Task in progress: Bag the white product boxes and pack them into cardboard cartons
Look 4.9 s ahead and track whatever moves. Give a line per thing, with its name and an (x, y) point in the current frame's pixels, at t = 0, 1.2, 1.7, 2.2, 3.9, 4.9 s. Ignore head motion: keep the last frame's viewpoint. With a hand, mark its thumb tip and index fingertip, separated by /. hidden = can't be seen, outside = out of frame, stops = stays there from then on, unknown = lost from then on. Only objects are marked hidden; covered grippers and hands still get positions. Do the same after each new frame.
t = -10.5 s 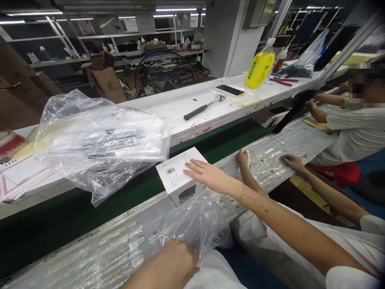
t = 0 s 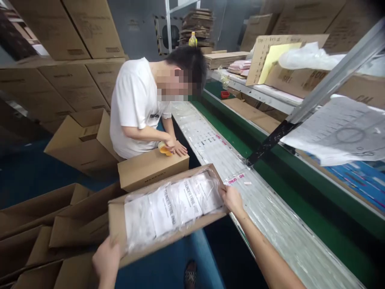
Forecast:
clear plastic bag: (140, 222) (138, 207) (138, 207) (138, 207) hidden hidden
white product box: (140, 222) (138, 214) (138, 214) (138, 214) hidden hidden

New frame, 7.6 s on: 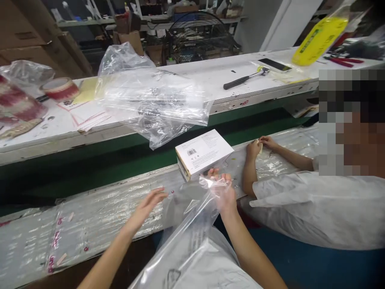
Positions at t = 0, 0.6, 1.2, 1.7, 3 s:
clear plastic bag: (186, 237) (192, 222) (197, 228) (195, 218) (187, 221)
right hand: (222, 175)/(225, 185) (250, 179)/(247, 194) (201, 221)/(205, 216) (213, 191)/(212, 196) (241, 249)/(251, 241)

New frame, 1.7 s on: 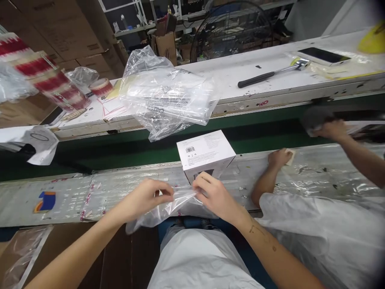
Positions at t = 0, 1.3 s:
left hand: (174, 200)/(176, 195) (145, 200)/(149, 200)
right hand: (197, 190)/(193, 194) (211, 253)/(225, 251)

